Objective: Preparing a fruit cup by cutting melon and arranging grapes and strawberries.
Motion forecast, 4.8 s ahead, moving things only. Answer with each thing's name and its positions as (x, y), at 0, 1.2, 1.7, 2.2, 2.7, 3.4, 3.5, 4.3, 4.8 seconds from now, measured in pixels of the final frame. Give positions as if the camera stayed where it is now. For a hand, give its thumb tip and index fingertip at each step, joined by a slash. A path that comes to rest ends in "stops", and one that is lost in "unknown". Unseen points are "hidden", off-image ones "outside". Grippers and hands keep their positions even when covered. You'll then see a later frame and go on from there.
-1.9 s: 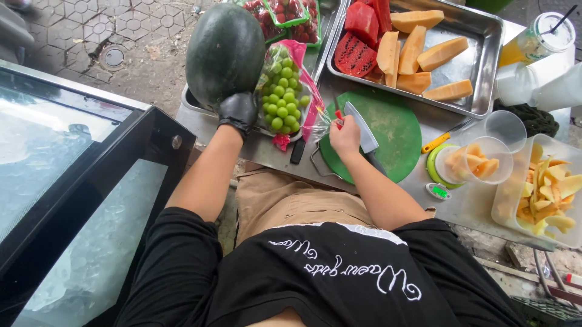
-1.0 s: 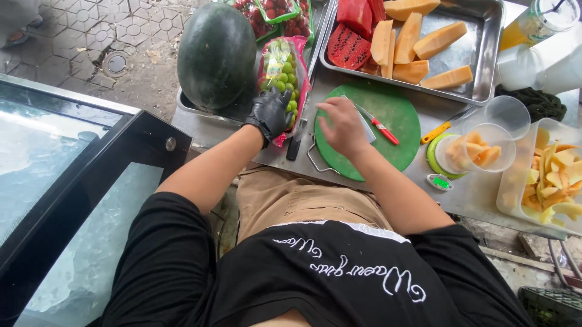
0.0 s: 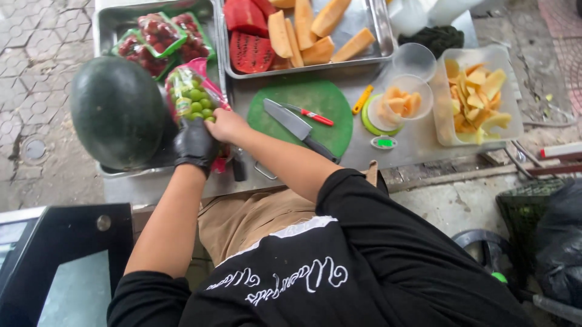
pink plastic bag of green grapes: (196, 107) (196, 108) (205, 113) (205, 113) (205, 113) (205, 113) (205, 113) (206, 116) (207, 96)
small handful of green grapes: hidden hidden (193, 120) (418, 100) (414, 105) (431, 102) (421, 106) stops
green grape: hidden hidden (249, 97) (408, 113) (408, 113) hidden hidden hidden hidden
left hand: (212, 127)/(204, 123) (202, 132)/(195, 124) (207, 120)/(200, 111) (422, 107)/(426, 95) (414, 109)/(421, 93) (442, 117)/(451, 76) (429, 116)/(441, 78) (219, 114)/(211, 100) (219, 94)/(210, 80)
right hand: (205, 121)/(216, 116) (200, 127)/(210, 120) (256, 103)/(253, 97) (439, 111)/(441, 98) (461, 114)/(461, 106) (436, 102)/(434, 94) (435, 106)/(435, 100) (319, 144)/(314, 137) (327, 181)/(323, 176)

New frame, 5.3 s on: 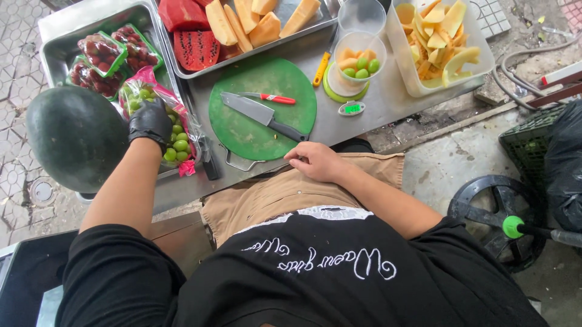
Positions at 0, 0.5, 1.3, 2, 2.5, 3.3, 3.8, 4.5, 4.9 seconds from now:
pink plastic bag of green grapes: (159, 121) (160, 121) (155, 120) (157, 121) (157, 119) (153, 126) (151, 121) (147, 113) (138, 143)
left hand: (162, 114)/(156, 104) (164, 111)/(156, 104) (158, 111)/(147, 98) (158, 110)/(144, 103) (163, 118)/(157, 105) (149, 118)/(142, 104) unknown
right hand: (291, 164)/(288, 159) (296, 161)/(292, 155) (296, 164)/(292, 158) (299, 166)/(295, 160) (299, 166)/(295, 160) (309, 171)/(305, 165) (308, 162)/(303, 156) (308, 162)/(304, 157) (259, 167)/(255, 164)

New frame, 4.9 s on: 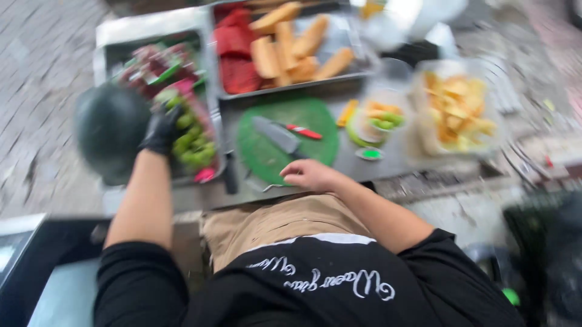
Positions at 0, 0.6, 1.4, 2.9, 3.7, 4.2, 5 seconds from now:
pink plastic bag of green grapes: (186, 130) (200, 120) (220, 112) (216, 113) (192, 114) stops
handful of green grapes: hidden (177, 153) (207, 164) (233, 147) (302, 127) (397, 107) (390, 89)
left hand: (179, 106)/(179, 100) (173, 143)/(178, 134) (202, 157)/(210, 149) (230, 139)/(237, 137) (309, 123)/(316, 118) (401, 106)/(398, 95) (395, 79)/(396, 81)
right hand: (287, 179)/(283, 175) (211, 132)/(207, 116) (221, 131)/(230, 112) (227, 103)/(232, 111) (361, 99)/(360, 106) (401, 115)/(402, 109) (389, 109)/(398, 92)

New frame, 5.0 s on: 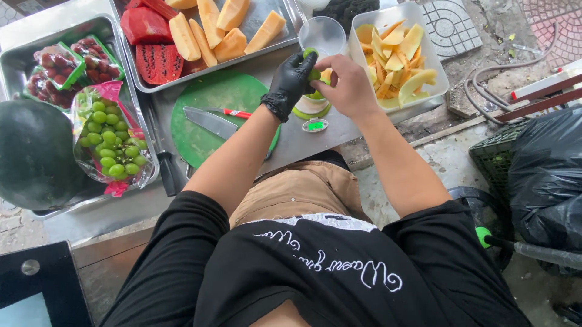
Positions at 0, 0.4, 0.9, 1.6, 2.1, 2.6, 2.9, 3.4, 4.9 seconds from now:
green tray of strawberries: (59, 64) (59, 64) (59, 64) (59, 64) (59, 64) (59, 64) (59, 64) (59, 64) (75, 55)
handful of green grapes: (312, 65) (300, 69) (286, 74) (298, 74) (298, 76) (297, 74) (305, 74) stops
green grape: hidden (338, 72) (325, 79) (308, 72) (305, 66) (324, 61) (343, 58) hidden hidden
left hand: (313, 54)/(316, 56) (303, 74)/(301, 62) (285, 80)/(284, 66) (296, 90)/(296, 79) (294, 86)/(290, 78) (291, 81)/(287, 69) (283, 71)/(280, 59) (220, 124)/(225, 112) (88, 50)/(103, 42)
right hand: (314, 86)/(318, 67) (340, 78)/(338, 64) (328, 87)/(328, 72) (311, 80)/(311, 65) (309, 73)/(310, 59) (327, 70)/(327, 56) (346, 67)/(350, 52) (288, 115)/(285, 88) (284, 154)/(282, 137)

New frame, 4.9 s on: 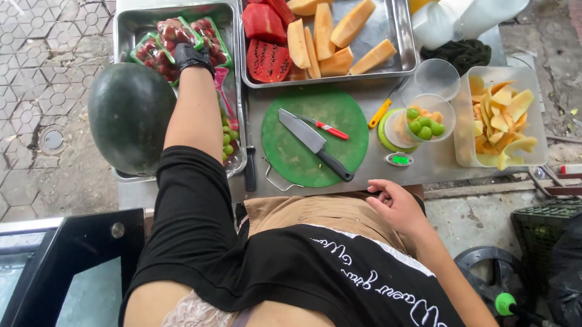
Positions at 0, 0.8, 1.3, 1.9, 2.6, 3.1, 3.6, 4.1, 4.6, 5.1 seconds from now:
small red-handled knife: (323, 126) (329, 130) (364, 148) (357, 160) (320, 214) (314, 224) (321, 236) (310, 226) (312, 234) (336, 236)
green tray of strawberries: (178, 35) (291, 144) (318, 194) (322, 222) (292, 216) (292, 216) (274, 234) (290, 212) (285, 225) (269, 231)
left hand: (189, 33)/(204, 28) (267, 173)/(266, 152) (293, 208)/(299, 182) (294, 200)/(322, 179) (297, 208)/(302, 169) (300, 211)/(289, 166) (274, 221)/(283, 169) (279, 189)/(289, 159) (282, 218)/(291, 170) (249, 194)/(271, 171)
right hand: (370, 200)/(370, 182) (339, 140)/(336, 129) (337, 172)/(327, 159) (341, 179)/(324, 174) (344, 242)/(328, 222) (343, 251)/(321, 232) (355, 265)/(328, 242) (342, 257)/(319, 235) (348, 263)/(320, 239) (370, 254)/(345, 233)

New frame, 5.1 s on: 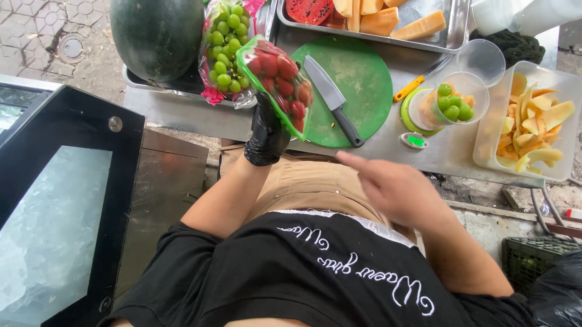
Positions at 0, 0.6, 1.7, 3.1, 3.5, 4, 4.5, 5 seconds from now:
small red-handled knife: (333, 153) hidden (343, 89) hidden hidden (358, 113) hidden hidden
green tray of strawberries: (276, 85) (295, 91) (304, 107) (324, 125) (323, 123) (313, 111) (310, 110) (315, 109)
pale red strawberry: hidden hidden (316, 116) (322, 132) (311, 131) (301, 120) (306, 115) (302, 112)
left hand: (259, 76)/(286, 67) (285, 97)/(299, 76) (294, 108)/(316, 94) (325, 106)/(333, 104) (320, 106)/(333, 106) (307, 96)/(324, 93) (320, 100)/(312, 86) (312, 123)/(301, 102)
right hand: (362, 174)/(344, 148) (315, 117)/(314, 101) (340, 99)/(335, 100) (334, 105)/(328, 99) (360, 88)/(354, 83) (365, 89)/(365, 86) (333, 111)/(325, 89) (344, 99)/(345, 83)

